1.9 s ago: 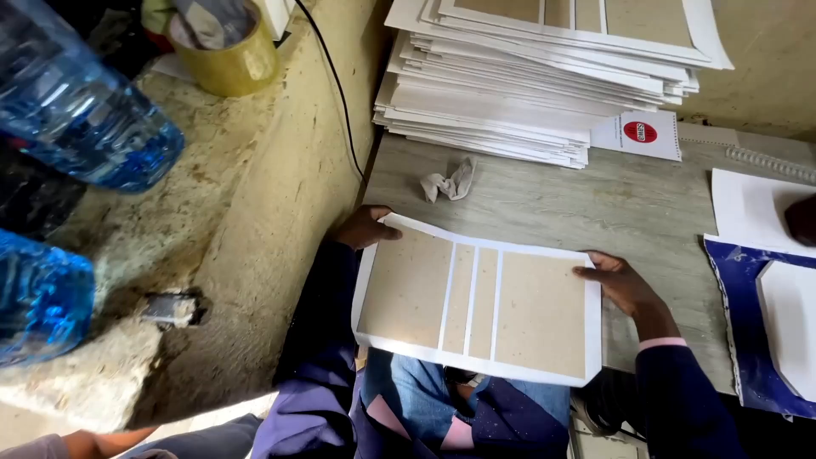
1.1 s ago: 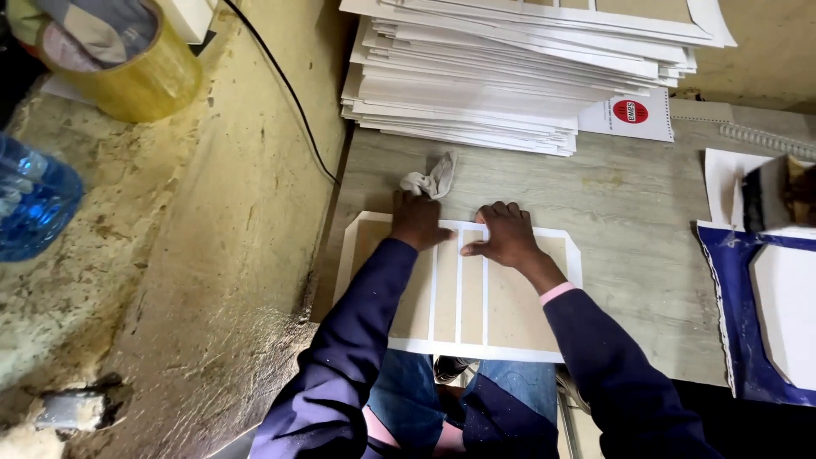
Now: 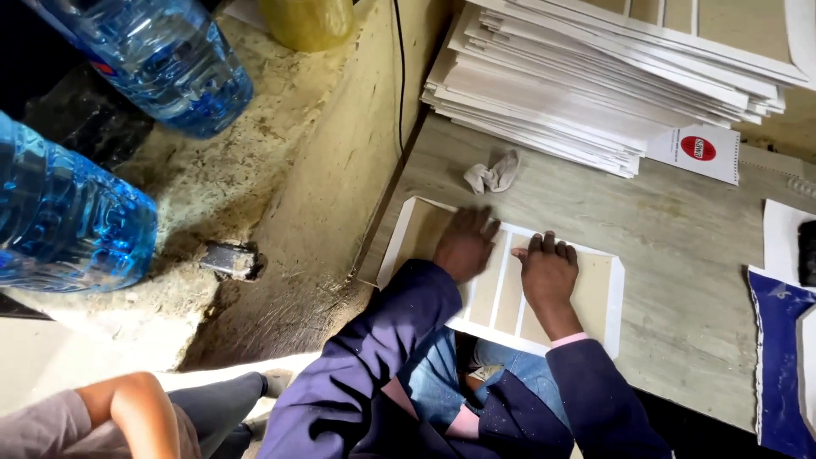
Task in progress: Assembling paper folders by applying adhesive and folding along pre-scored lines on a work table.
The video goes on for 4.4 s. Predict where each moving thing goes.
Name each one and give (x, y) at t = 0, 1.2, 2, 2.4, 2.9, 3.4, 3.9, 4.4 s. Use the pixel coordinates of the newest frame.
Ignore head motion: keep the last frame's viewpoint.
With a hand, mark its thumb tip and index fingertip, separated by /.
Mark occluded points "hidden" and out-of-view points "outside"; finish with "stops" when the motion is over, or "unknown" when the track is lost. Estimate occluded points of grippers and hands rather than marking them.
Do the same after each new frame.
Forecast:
white paper-covered cardboard folder: (502, 283) (502, 283) (503, 282) (501, 287) (501, 283) (501, 279) (491, 325) (481, 332)
crumpled white cloth: (492, 173) (492, 173) (504, 216) (605, 245) (492, 222) (469, 204) (536, 167) (536, 167)
left hand: (493, 244)/(497, 223) (461, 228)/(452, 210) (450, 225)/(448, 213) (448, 225)/(447, 219) (452, 223)/(454, 211) (454, 229)/(442, 242) (414, 328)/(407, 324) (439, 293)/(429, 288)
right hand: (516, 247)/(539, 238) (552, 258)/(580, 251) (491, 220)/(507, 210) (595, 249)/(617, 251) (477, 227)/(480, 221) (459, 208)/(464, 198) (521, 266)/(536, 270) (433, 277)/(415, 231)

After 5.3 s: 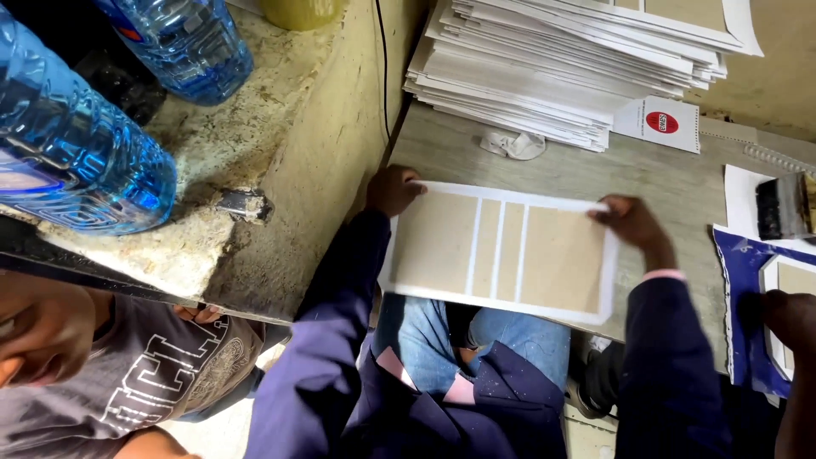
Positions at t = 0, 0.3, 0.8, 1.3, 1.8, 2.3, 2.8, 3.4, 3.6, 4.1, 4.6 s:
white paper-covered cardboard folder: (497, 250) (483, 255) stops
crumpled white cloth: (513, 144) (513, 144) (513, 144) (513, 144) (513, 144) (513, 144) (511, 143) (509, 212) (477, 201) (452, 195) (511, 140)
left hand: (426, 187)/(416, 193) (434, 195)/(430, 186) (473, 229)/(477, 213) (471, 225)/(475, 216) (470, 224)/(467, 208) (469, 221)/(463, 204) (446, 209)/(437, 195) (440, 204)/(438, 194) (439, 205)/(436, 196) (449, 217)/(440, 226) (431, 307)/(419, 329)
right hand: (587, 213)/(599, 218) (519, 229)/(540, 217) (481, 233)/(493, 219) (487, 235)/(510, 214) (494, 236)/(514, 212) (512, 236)/(553, 222) (499, 156)/(493, 143) (500, 219)/(501, 223) (458, 217)/(464, 215) (446, 201)/(451, 200) (474, 177)/(490, 145)

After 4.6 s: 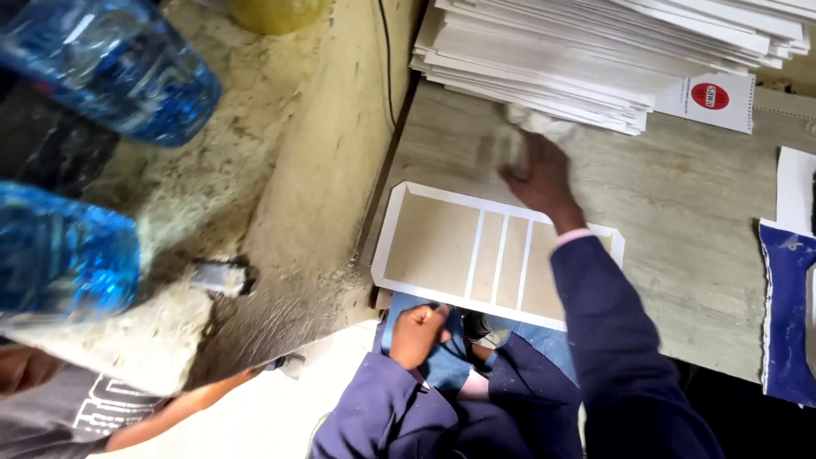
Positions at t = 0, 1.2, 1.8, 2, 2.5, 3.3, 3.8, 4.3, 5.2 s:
white paper-covered cardboard folder: (500, 259) (501, 281) (508, 282) (509, 282) (513, 284) (508, 285) (502, 283) (506, 284) (509, 289)
crumpled white cloth: (538, 122) (553, 124) (553, 124) (553, 124) (553, 124) (553, 124) (553, 124) (553, 124) (603, 177)
left hand: (446, 309)/(434, 332) (464, 167)/(468, 160) (474, 168)/(477, 163) (480, 168)/(478, 157) (484, 182)/(493, 170) (473, 169)/(477, 169) (488, 199)/(478, 185) (484, 199)/(485, 176) (485, 198)/(482, 202)
right hand: (496, 168)/(515, 132) (584, 182)/(585, 176) (603, 190)/(597, 188) (600, 192)/(593, 194) (607, 193)/(602, 194) (572, 192)/(568, 181) (493, 202)/(501, 192) (503, 202)/(535, 190) (619, 210)/(613, 184)

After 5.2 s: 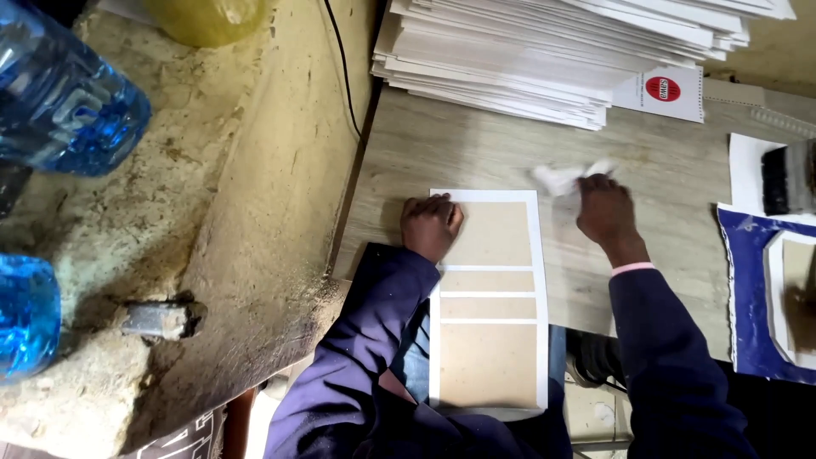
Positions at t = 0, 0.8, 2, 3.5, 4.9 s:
white paper-covered cardboard folder: (487, 296) (540, 287) (482, 302) (482, 300) (484, 294)
crumpled white cloth: (569, 176) hidden (623, 143) stops
left hand: (455, 206)/(452, 209) (422, 199)/(421, 190) (435, 195)/(432, 185) (433, 188)/(440, 183) (470, 210)/(475, 190)
right hand: (587, 208)/(579, 182) (716, 253)/(736, 242) (550, 196)/(554, 193) (534, 199)/(529, 193) (481, 213)/(501, 199)

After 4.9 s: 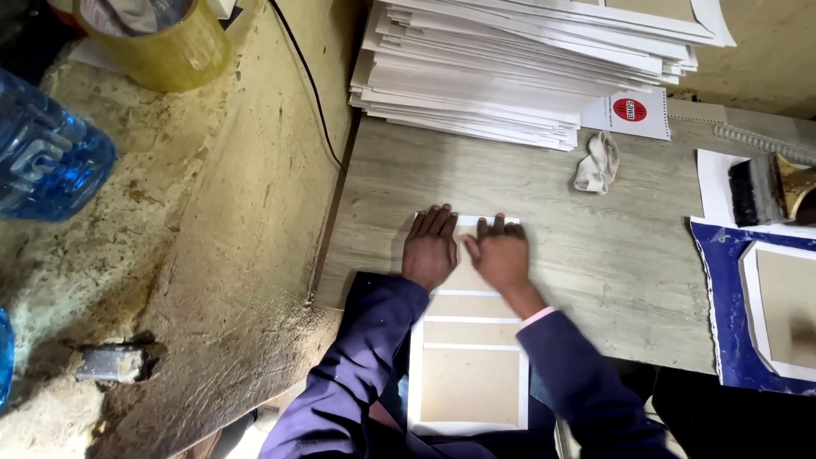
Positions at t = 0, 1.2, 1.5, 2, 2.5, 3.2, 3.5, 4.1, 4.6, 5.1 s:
white paper-covered cardboard folder: (469, 319) (473, 318) (473, 319) (473, 325) (441, 208) (476, 232) stops
crumpled white cloth: (597, 163) (492, 188) (484, 189) (551, 210) (539, 263) (530, 263) (512, 222) (525, 238) (501, 258) (491, 186)
left hand: (452, 236)/(456, 215) (451, 234)/(448, 217) (447, 236)/(447, 233) (427, 356)/(420, 341) (445, 296)/(412, 202) (471, 236)/(455, 201) (476, 253)/(454, 215) (480, 252)/(455, 214) (469, 247)/(455, 214) (447, 240)/(444, 212)
right hand: (463, 238)/(483, 223) (487, 223)/(483, 217) (462, 216)/(459, 212) (531, 228)/(525, 222) (520, 281)/(514, 276) (513, 274)/(513, 256) (493, 231)/(497, 224) (504, 256)/(506, 249) (486, 281)/(485, 273) (474, 194)/(476, 189)

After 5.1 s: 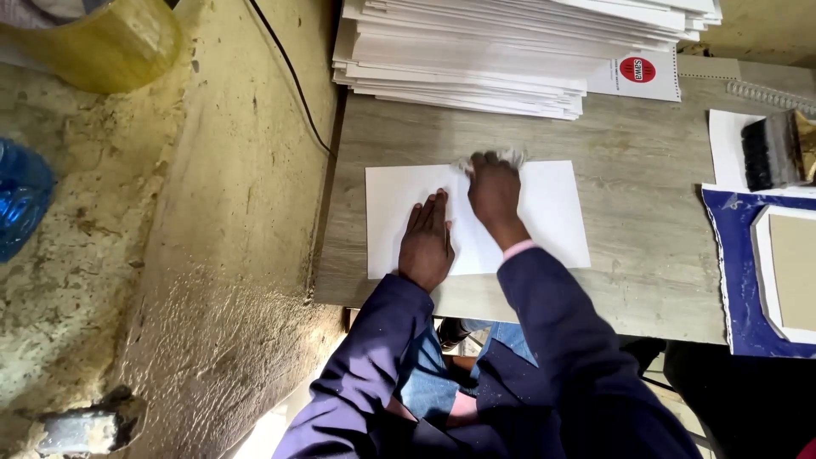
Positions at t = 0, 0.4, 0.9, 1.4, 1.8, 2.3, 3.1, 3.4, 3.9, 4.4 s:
crumpled white cloth: (491, 162) (478, 225) (473, 204) (504, 183) (581, 198) (527, 162) (480, 242) (600, 235) (487, 187) (570, 189)
left hand: (447, 223)/(442, 194) (432, 216)/(422, 187) (427, 215)/(418, 188) (434, 218)/(424, 188) (442, 222)/(421, 191) (477, 237)/(479, 209) (427, 221)/(415, 191) (428, 223)/(415, 193) (420, 218)/(413, 191) (436, 223)/(413, 195)
right hand: (472, 172)/(475, 166) (458, 248)/(457, 242) (456, 219)/(453, 213) (486, 190)/(493, 185) (570, 199)/(586, 203) (514, 163)/(530, 156) (459, 256)/(463, 246) (587, 231)/(599, 236) (471, 195)/(470, 190) (558, 192)/(571, 188)

